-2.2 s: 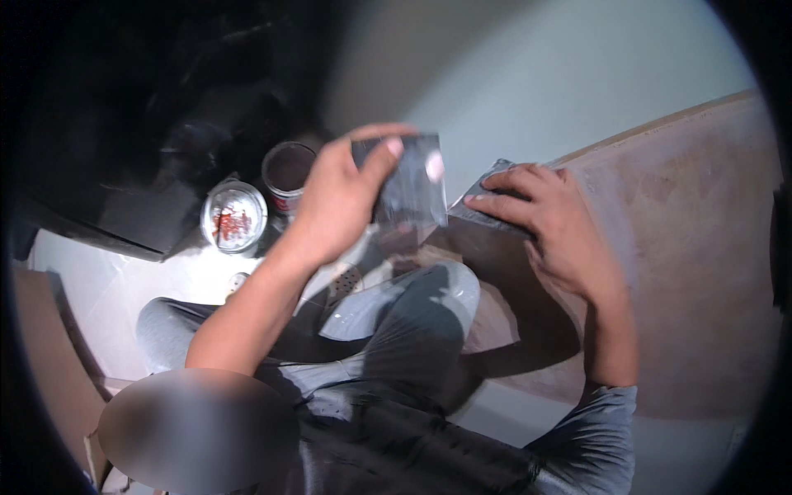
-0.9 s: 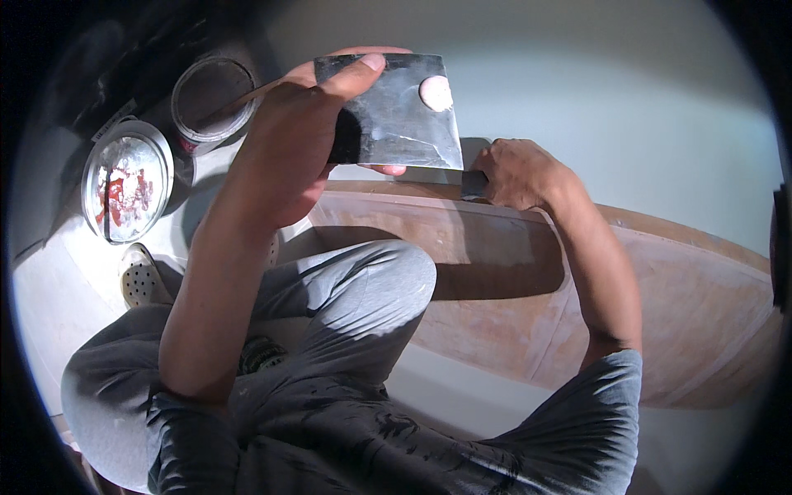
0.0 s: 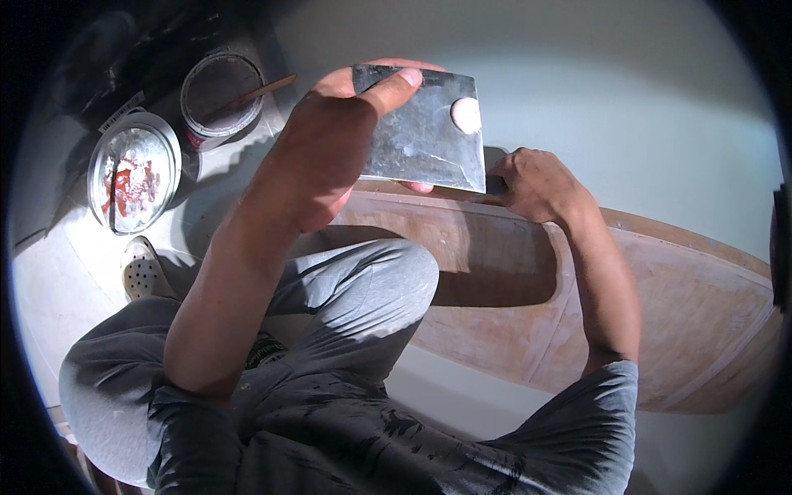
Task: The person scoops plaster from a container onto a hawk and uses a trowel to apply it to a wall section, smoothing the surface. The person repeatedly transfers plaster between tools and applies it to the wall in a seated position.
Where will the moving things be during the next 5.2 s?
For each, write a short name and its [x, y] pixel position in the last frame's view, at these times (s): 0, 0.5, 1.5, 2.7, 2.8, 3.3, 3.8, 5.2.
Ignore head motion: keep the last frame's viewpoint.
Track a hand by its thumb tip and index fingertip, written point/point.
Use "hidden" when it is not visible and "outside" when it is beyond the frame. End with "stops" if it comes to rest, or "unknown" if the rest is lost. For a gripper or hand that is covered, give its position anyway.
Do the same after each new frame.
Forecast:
metal plate with a blob of putty: [421, 129] [424, 121] [427, 118] [355, 53] [362, 56] [371, 62] [382, 60] [381, 56]
flat metal scraper blade: [495, 187] [448, 192] [524, 147] [381, 163] [384, 166] [385, 171] [393, 161] hidden
left hand: [418, 68]/[435, 73] [403, 61]/[426, 64] [411, 57]/[437, 66] [331, 15]/[323, 16] outside/[332, 29] [335, 43]/[330, 34] [342, 52]/[344, 27] [353, 22]/[375, 48]
right hand: [512, 191]/[503, 181] [462, 212]/[458, 198] [529, 165]/[509, 115] [396, 167]/[398, 163] [398, 168]/[398, 166] [398, 178]/[399, 175] [410, 168]/[411, 167] [382, 168]/[376, 159]

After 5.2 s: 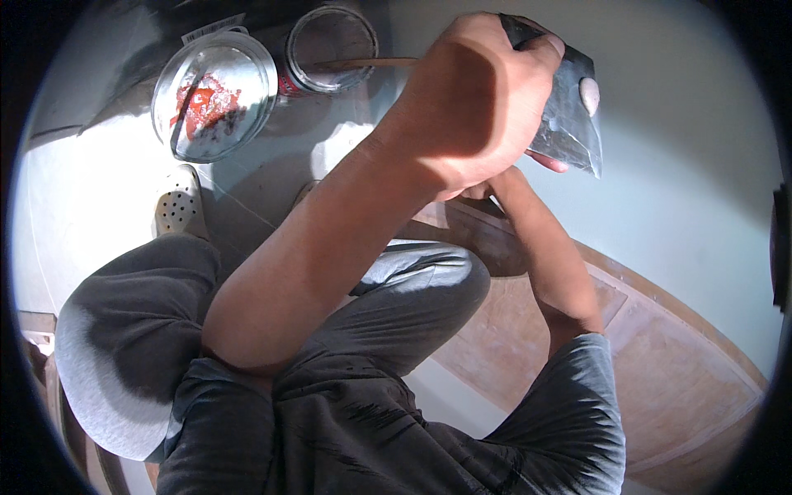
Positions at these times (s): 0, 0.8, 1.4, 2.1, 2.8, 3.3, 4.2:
metal plate with a blob of putty: [557, 99] [536, 53] [554, 124] [548, 156] [525, 93] [537, 106] [545, 108]
flat metal scraper blade: hidden [610, 116] [594, 165] [626, 173] [461, 186] [449, 186] [449, 182]
left hand: [552, 60]/[547, 86] [547, 17]/[535, 20] [558, 63]/[570, 77] [562, 105]/[564, 117] [485, 81]/[513, 52] [527, 79]/[530, 66] [541, 75]/[540, 75]
right hand: [460, 176]/[455, 165] [610, 126]/[625, 100] [584, 186]/[616, 148] [636, 202]/[606, 177] [475, 193]/[473, 190] [459, 192]/[456, 190] [453, 179]/[449, 169]

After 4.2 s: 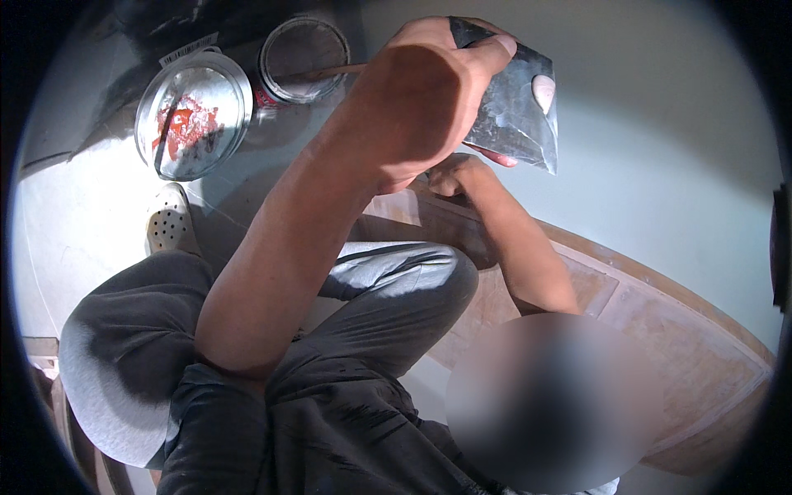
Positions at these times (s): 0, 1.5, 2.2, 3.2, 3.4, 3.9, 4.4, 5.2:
metal plate with a blob of putty: [507, 97] [517, 109] [494, 65] [512, 132] [508, 149] [495, 123] [476, 65] [486, 77]
flat metal scraper blade: [431, 181] [436, 183] [572, 109] [582, 180] [594, 209] [565, 200] [445, 182] [450, 189]
left hand: [499, 64]/[501, 65] [534, 45]/[539, 77] [488, 16]/[499, 30] [518, 80]/[526, 93] [530, 104]/[527, 114] [502, 75]/[498, 80] [465, 23]/[465, 13] [459, 77]/[467, 31]
right hand: [434, 177]/[430, 168] [447, 173]/[444, 158] [568, 129]/[571, 118] [573, 208]/[576, 163] [599, 238]/[585, 202] [583, 222]/[561, 189] [474, 184]/[454, 169] [471, 189]/[452, 183]

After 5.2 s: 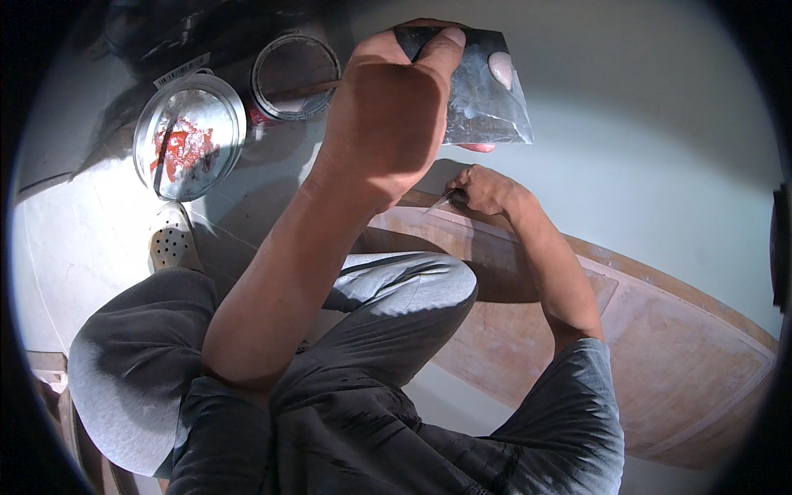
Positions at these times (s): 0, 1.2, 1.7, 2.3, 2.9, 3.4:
metal plate with a blob of putty: [470, 87] [477, 94] [467, 78] [490, 110] [526, 171] [489, 177]
flat metal scraper blade: [447, 198] [446, 201] [551, 109] [553, 154] [563, 168] [580, 171]
left hand: [444, 89]/[449, 41] [454, 98]/[462, 47] [440, 32]/[455, 33] [483, 62]/[498, 63] [525, 117]/[533, 122] [509, 129]/[509, 144]
right hand: [467, 197]/[448, 191] [467, 196]/[457, 196] [548, 128]/[541, 121] [549, 185]/[578, 151] [568, 199]/[570, 147] [589, 190]/[558, 175]

